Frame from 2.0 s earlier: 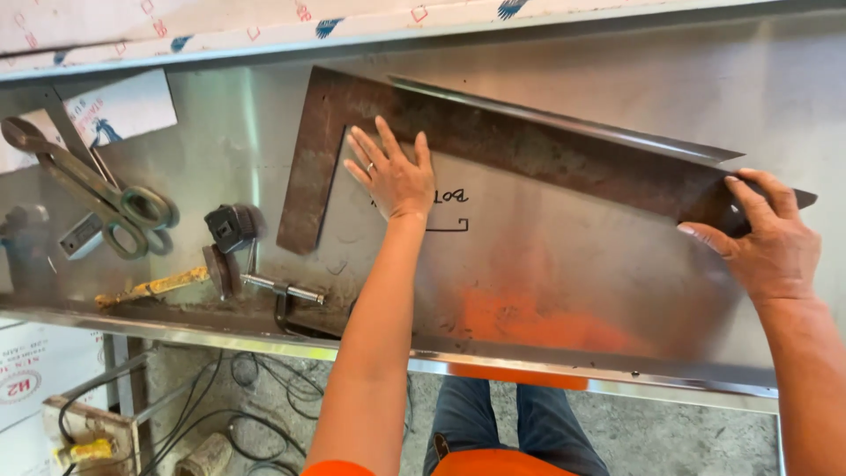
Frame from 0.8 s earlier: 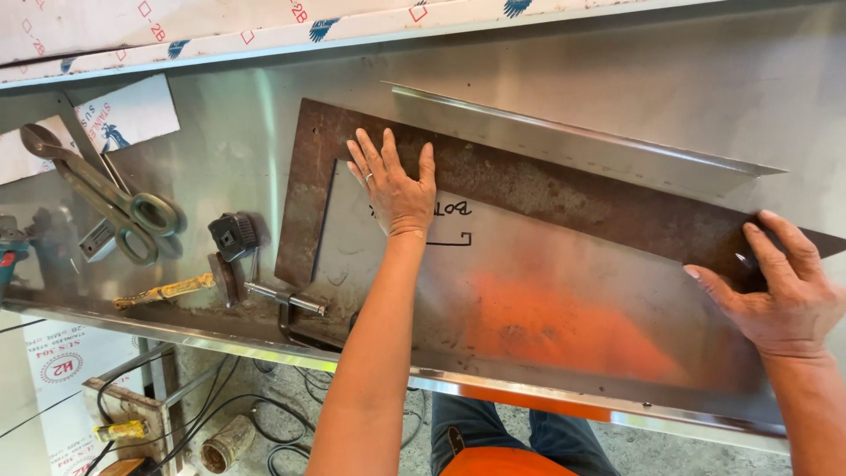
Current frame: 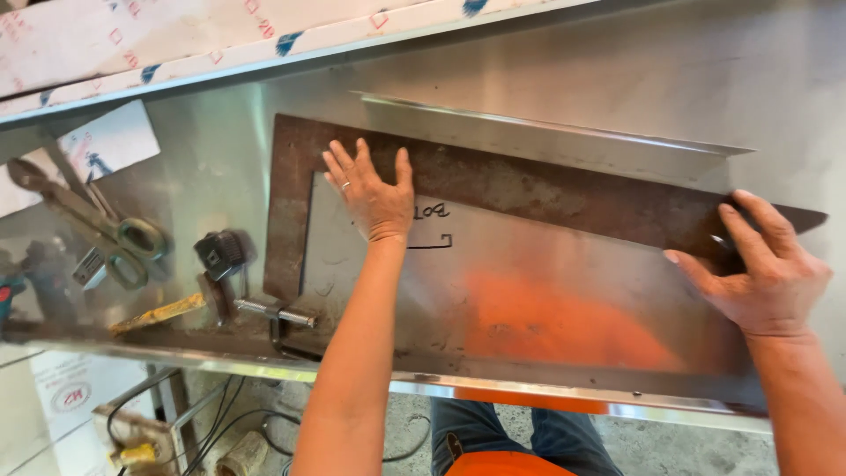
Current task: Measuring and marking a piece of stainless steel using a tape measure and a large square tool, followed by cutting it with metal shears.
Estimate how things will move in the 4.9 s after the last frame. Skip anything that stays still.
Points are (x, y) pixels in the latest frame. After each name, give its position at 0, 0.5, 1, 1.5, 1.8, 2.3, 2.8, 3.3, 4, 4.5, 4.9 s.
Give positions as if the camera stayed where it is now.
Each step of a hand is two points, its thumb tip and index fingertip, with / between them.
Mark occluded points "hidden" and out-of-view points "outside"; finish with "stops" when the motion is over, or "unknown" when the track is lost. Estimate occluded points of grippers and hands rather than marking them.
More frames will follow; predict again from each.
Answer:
large rusty steel L-square: (476, 177) (460, 195) (447, 197) (445, 194) (445, 194) (454, 195) (453, 197) (453, 194) (439, 193) (447, 194) (449, 188)
small metal scribing divider: (722, 245) (688, 241) (686, 243) (691, 235) (695, 233) (695, 231) (697, 231) (698, 226) (704, 215) stops
left hand: (402, 153)/(358, 140) (380, 175)/(341, 166) (380, 179)/(342, 171) (385, 179)/(346, 170) stops
right hand: (675, 248)/(725, 214) (648, 249)/(691, 210) (647, 247)/(687, 211) (646, 242)/(686, 204) (646, 240)/(688, 203) (656, 233)/(697, 187) (656, 237)/(696, 195) (656, 231)/(696, 189) (656, 221)/(695, 178) (659, 222)/(698, 178) (663, 216)/(701, 171)

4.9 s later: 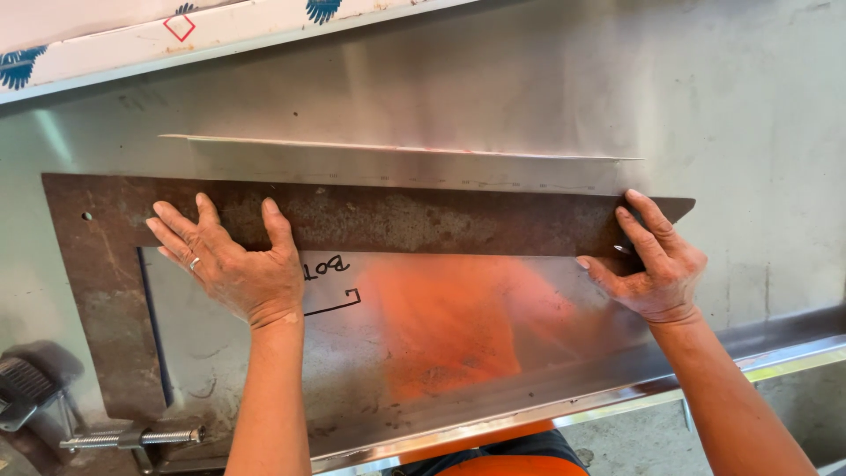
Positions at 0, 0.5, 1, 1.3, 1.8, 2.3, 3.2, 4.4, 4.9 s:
large rusty steel L-square: (350, 218) (367, 211) (370, 207) (374, 207) (370, 202) (373, 201) (252, 190) (299, 195) (298, 213)
small metal scribing divider: (625, 251) (616, 258) (618, 270) (620, 270) (621, 266) (623, 285) (250, 142) (615, 231) (586, 250)
left hand: (265, 204)/(200, 197) (261, 191)/(192, 180) (269, 181)/(196, 164) (269, 180)/(197, 163) (269, 177)/(197, 160) (304, 176)/(205, 158) (399, 193)/(303, 176) (421, 241)/(294, 188) (415, 250)/(303, 190)
right hand: (582, 251)/(621, 209) (577, 256)/(616, 223) (579, 262)/(624, 238) (581, 261)/(625, 237) (582, 260)/(626, 236) (582, 284)/(633, 244) (266, 143)/(255, 134) (648, 240)/(624, 237) (554, 296)/(598, 243)

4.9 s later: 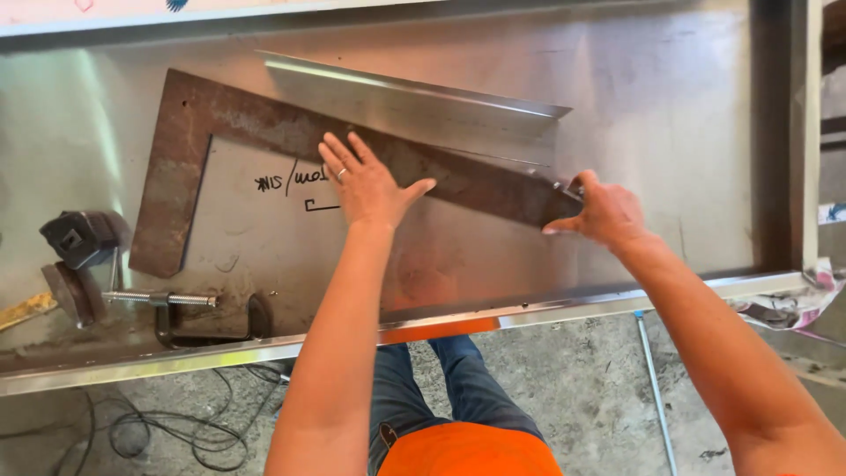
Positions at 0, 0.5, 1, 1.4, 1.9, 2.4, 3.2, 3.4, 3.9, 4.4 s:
large rusty steel L-square: (341, 148) (363, 132) (314, 199) stops
bent stainless steel strip: (416, 111) (416, 111) (425, 101) (430, 114) (242, 107) (240, 250) stops
large metal shears: outside outside outside outside outside outside (296, 433) (369, 405) (424, 351) (522, 289)
small metal scribing divider: (568, 190) (568, 173) (547, 208) stops
left hand: (431, 184)/(345, 133) (418, 218)/(367, 186) (431, 232)/(374, 190) (409, 248)/(373, 214) (51, 176)/outside outside (402, 388)/(402, 383) (445, 382)/(433, 359) (417, 359)/(420, 351) (358, 244)/(352, 251)
right hand: (546, 231)/(578, 188) (565, 196)/(595, 182) (553, 96)/(585, 78) (600, 97)/(605, 99) (443, 112)/(448, 109) (514, 96)/(524, 74) (442, 220)/(439, 197) (436, 354)/(424, 340) (500, 345)/(502, 339) (588, 311)/(570, 290)

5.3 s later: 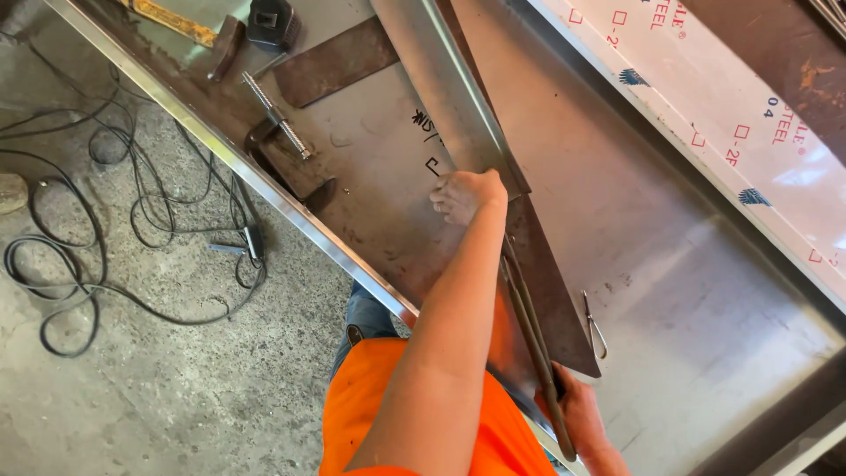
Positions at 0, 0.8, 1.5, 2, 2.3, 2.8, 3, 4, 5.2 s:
bent stainless steel strip: (449, 79) (451, 84) (431, 80) (439, 91) (436, 94) (429, 98) (425, 97) (421, 99) (442, 90)
large metal shears: (533, 331) (536, 315) (505, 298) (505, 289) (501, 291) (497, 294) (493, 295) (497, 292) (511, 291)
left hand: (482, 181)/(446, 188) (459, 160)/(445, 158) (413, 119)/(417, 127) (430, 152)/(431, 163) (431, 155)/(435, 163) (429, 159)/(434, 168) (427, 159)/(431, 168) (431, 169)/(434, 181) (439, 165)/(446, 195)
right hand: (540, 392)/(545, 368) (561, 402)/(541, 382) (522, 378)/(510, 334) (519, 369)/(498, 353) (514, 372)/(497, 348) (498, 366)/(499, 352) (497, 376)/(494, 355) (497, 364)/(497, 362) (506, 370)/(515, 365)

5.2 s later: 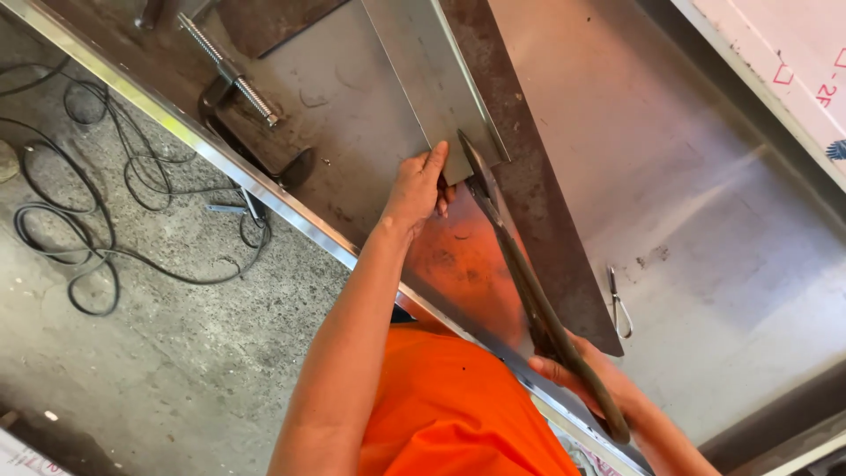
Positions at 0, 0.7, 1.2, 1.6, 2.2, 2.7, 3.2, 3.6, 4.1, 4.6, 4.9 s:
bent stainless steel strip: (430, 69) (397, 72) (418, 72) (412, 77) (418, 72) (415, 79) (426, 90) (426, 97) (428, 103) stops
large metal shears: (531, 284) (520, 281) (514, 282) (517, 278) (521, 269) (522, 284) (514, 286) (510, 291) (516, 284) (517, 282) (519, 276)
left hand: (443, 142)/(455, 175) (417, 131)/(427, 155) (424, 128)/(429, 151) (421, 133)/(430, 153) (428, 137)/(438, 158) (428, 141)/(437, 158) (430, 145)/(440, 164) (436, 159)/(446, 176) (431, 160)/(443, 178) (436, 168)/(449, 185) (434, 164)/(455, 191)
right hand: (530, 364)/(540, 353) (537, 357)/(531, 324) (514, 361)/(523, 340) (532, 354)/(531, 334) (535, 338)/(534, 319) (521, 360)/(544, 295) (525, 369)/(527, 356) (509, 379)/(515, 315) (529, 363)/(529, 354) (519, 356)/(521, 334) (536, 352)/(533, 339)

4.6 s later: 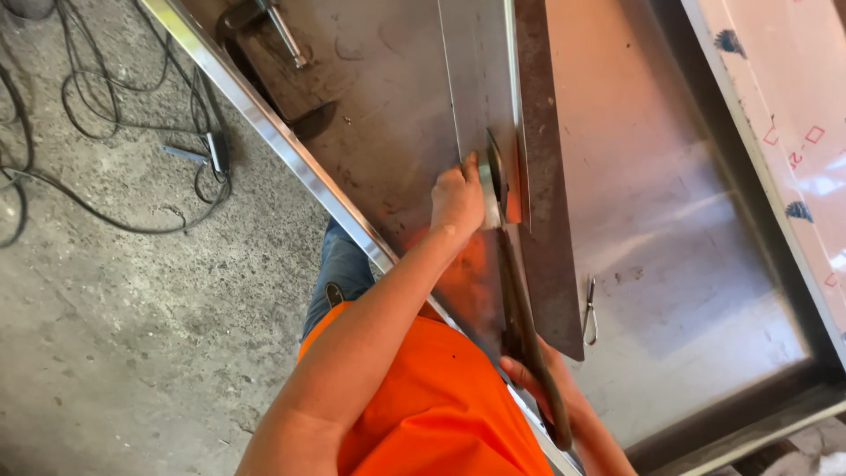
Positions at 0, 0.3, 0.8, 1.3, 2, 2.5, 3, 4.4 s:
large metal shears: (516, 291) (513, 286) (516, 299) (514, 286) (511, 281) (513, 285) (511, 277) (515, 268)
left hand: (473, 159)/(474, 180) (473, 154)/(481, 188) (470, 145)/(471, 169) (471, 140)/(473, 173) (469, 145)/(475, 185) (473, 152)/(475, 187) (459, 119)/(464, 146) (461, 139)/(469, 187)
right hand: (502, 361)/(504, 342) (511, 362)/(510, 349) (500, 369)/(533, 316) (513, 364)/(512, 354) (511, 360)/(510, 344) (500, 360)/(506, 332) (502, 353)/(513, 315) (517, 343)/(520, 337)

